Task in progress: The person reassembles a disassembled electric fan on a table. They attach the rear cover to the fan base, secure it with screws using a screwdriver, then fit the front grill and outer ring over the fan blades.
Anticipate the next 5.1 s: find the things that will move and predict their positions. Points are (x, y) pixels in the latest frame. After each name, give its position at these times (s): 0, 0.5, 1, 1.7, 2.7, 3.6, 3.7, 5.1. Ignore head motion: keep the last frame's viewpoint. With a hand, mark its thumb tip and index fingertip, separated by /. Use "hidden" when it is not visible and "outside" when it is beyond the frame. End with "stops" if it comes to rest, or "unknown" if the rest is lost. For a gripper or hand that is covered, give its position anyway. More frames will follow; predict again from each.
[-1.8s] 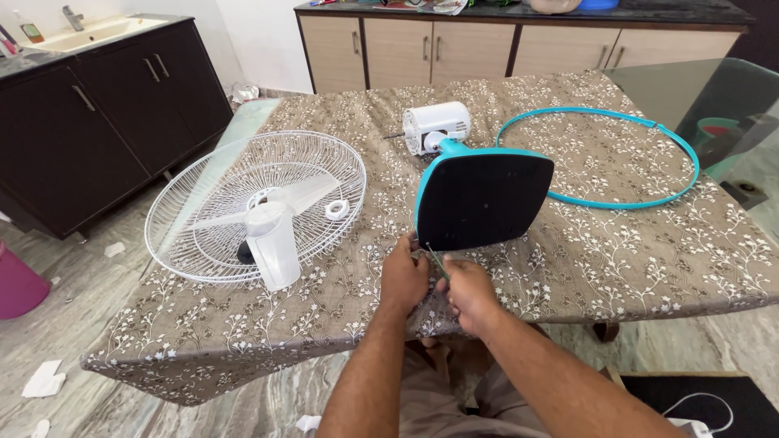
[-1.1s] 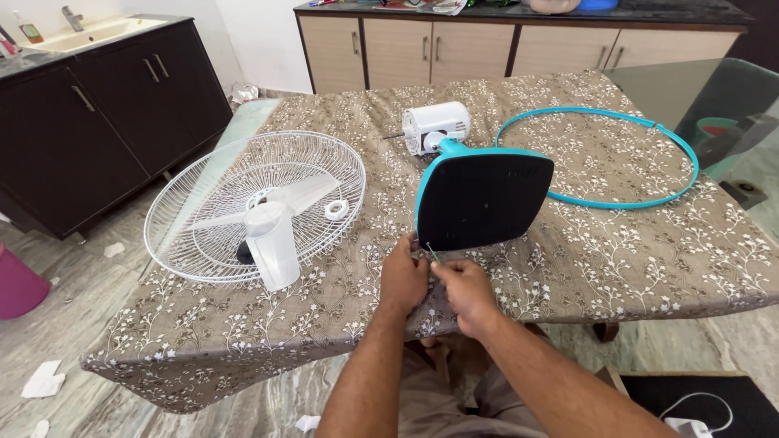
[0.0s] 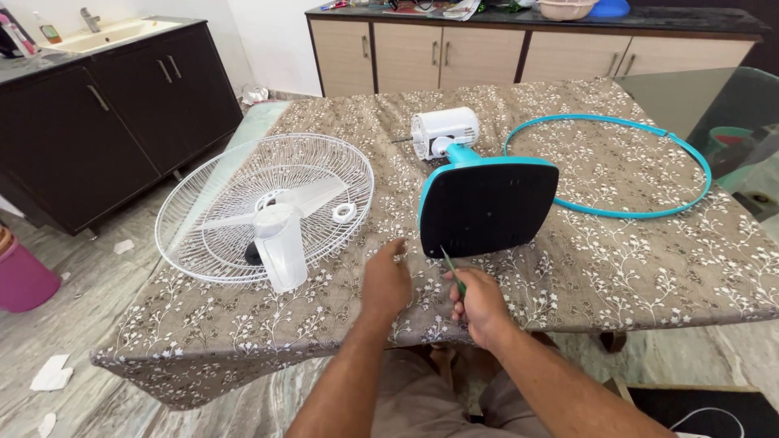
teal fan body with black base and white motor: (482, 187) (482, 187) (482, 187) (482, 187) (497, 207) (501, 208) (501, 208) (506, 206)
green screwdriver: (455, 275) (447, 277) (448, 276) (545, 250) (580, 249) (524, 241) (505, 243) (498, 216)
left hand: (401, 259)/(402, 238) (387, 272)/(382, 262) (403, 271)/(395, 272) (416, 230)/(420, 234) (408, 249)/(421, 257) (451, 240)/(456, 249) (460, 240)/(464, 253) (447, 232)/(444, 202)
right hand: (459, 271)/(448, 278) (447, 282)/(448, 285) (447, 282)/(448, 288) (546, 239)/(526, 252) (595, 221)/(580, 241) (487, 248)/(487, 232) (471, 251)/(467, 234) (454, 224)/(464, 226)

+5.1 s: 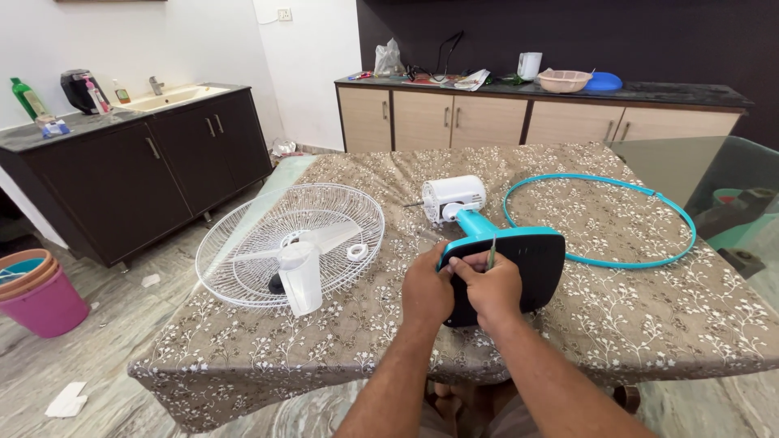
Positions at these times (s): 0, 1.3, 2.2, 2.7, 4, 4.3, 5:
green screwdriver: (492, 257) (468, 285) stops
right hand: (453, 262)/(462, 265) (466, 295)/(466, 287) (464, 279)/(468, 290) (463, 275)/(466, 286) (467, 277)/(458, 288) stops

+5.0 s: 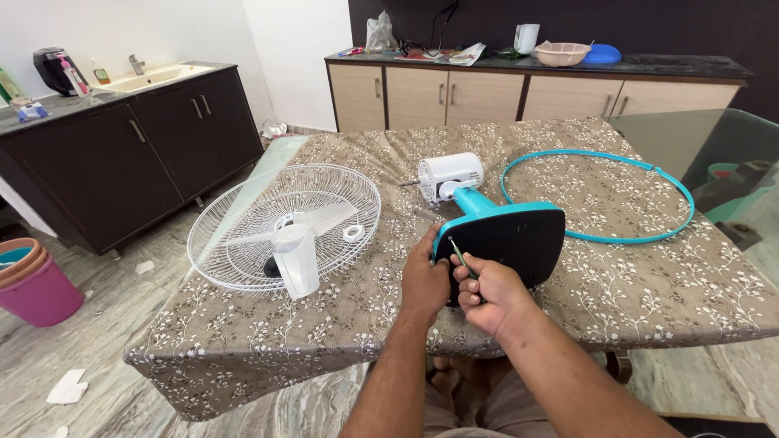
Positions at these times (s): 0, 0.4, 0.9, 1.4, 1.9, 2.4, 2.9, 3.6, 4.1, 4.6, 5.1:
teal fan body with black base and white motor: (494, 230) (493, 229) (495, 230) (492, 230) (492, 230) (492, 230) (487, 223) (482, 193) (462, 177) (452, 187) (451, 192)
green screwdriver: (465, 264) (465, 265) (463, 263) (435, 311) (384, 315) (386, 309) (390, 286) stops
small silver screw: (450, 237) (449, 236) (449, 238) (417, 173) stops
left hand: (442, 261)/(439, 225) (442, 262)/(437, 223) (439, 264)/(438, 227) (420, 293)/(430, 314) (365, 282)/(365, 291) (386, 276)/(376, 267) (431, 255)/(442, 239) (419, 214)/(432, 226) (405, 190)/(418, 204) (398, 205)/(411, 217) (393, 223)/(395, 221)
right hand: (467, 254)/(456, 260) (460, 251)/(459, 262) (462, 249)/(455, 260) (434, 325)/(438, 332) (432, 342)/(431, 331) (468, 312)/(473, 313) (582, 232)/(560, 232) (567, 200)/(535, 203) (536, 180)/(511, 188) (520, 195)/(496, 205) (508, 216)/(503, 225)

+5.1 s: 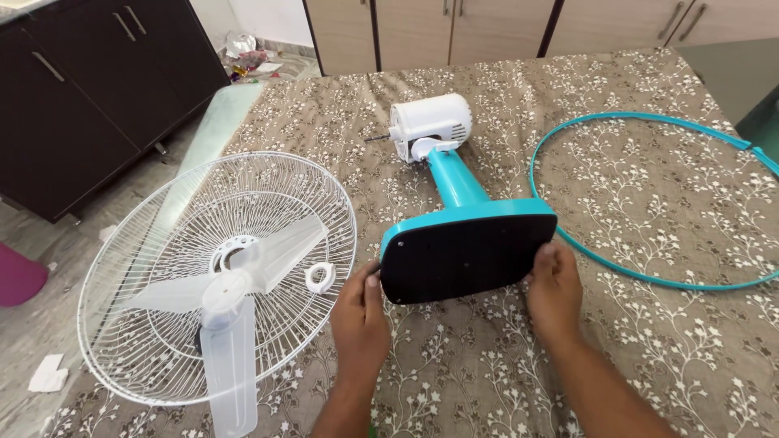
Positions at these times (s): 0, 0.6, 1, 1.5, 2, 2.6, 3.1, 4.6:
small silver screw: hidden hidden (461, 338) (474, 325) (531, 280) (548, 222) stops
left hand: (373, 277)/(378, 263) (386, 357)/(385, 344) (459, 333)/(454, 336) (464, 324)/(462, 320) (407, 290)/(383, 276) (404, 294)/(388, 275) (404, 294)/(386, 275) (379, 345)/(369, 317)
right hand: (545, 248)/(535, 250) (459, 335)/(469, 340) (461, 347)/(462, 323) (477, 326)/(477, 318) (531, 285)/(531, 280) (546, 230)/(549, 225) (546, 223)/(538, 200) (487, 330)/(497, 324)

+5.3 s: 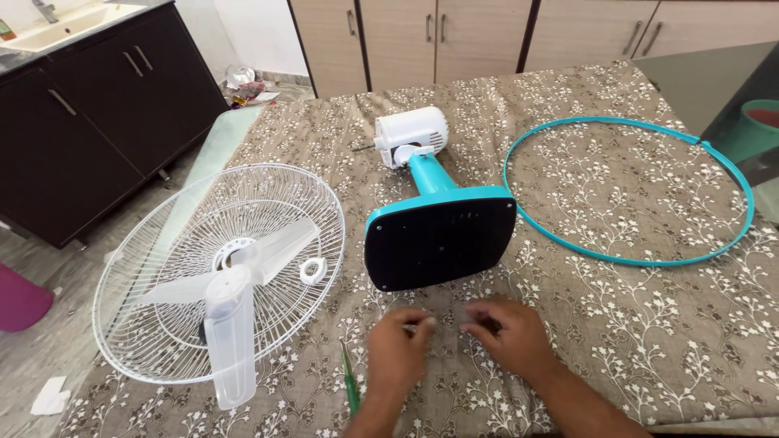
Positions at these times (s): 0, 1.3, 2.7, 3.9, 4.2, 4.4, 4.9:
left hand: (433, 321)/(430, 320) (406, 287)/(368, 265) (407, 282)/(360, 258) (407, 283)/(361, 260) (407, 283)/(360, 260) (405, 284)/(360, 259) (412, 288)/(360, 271)
right hand: (461, 328)/(467, 307) (498, 271)/(500, 268) (490, 273)/(490, 255) (493, 270)/(484, 244) (493, 272)/(481, 249) (492, 270)/(485, 247) (494, 283)/(509, 241)

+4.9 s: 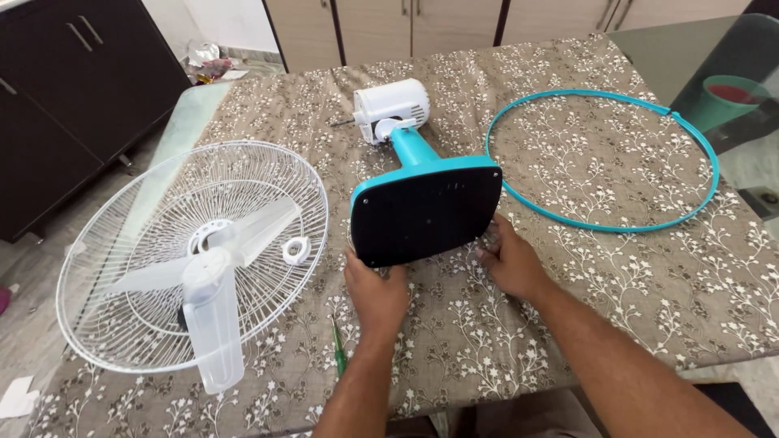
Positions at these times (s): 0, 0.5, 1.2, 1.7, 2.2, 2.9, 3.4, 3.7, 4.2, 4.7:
green screwdriver: (340, 352) (339, 337) (484, 285) (503, 272) (503, 272) (493, 267) (494, 266) stops
left hand: (400, 263)/(347, 249) (357, 340)/(328, 315) (427, 288)/(407, 279) (392, 256)/(344, 231) (381, 257)/(354, 227) stops
right hand: (481, 256)/(494, 215) (466, 284)/(473, 262) (482, 296)/(481, 281) (498, 276)/(506, 268) (497, 275)/(502, 268) (492, 262)/(494, 265) (490, 263)/(490, 265) (495, 255)/(487, 267) stops

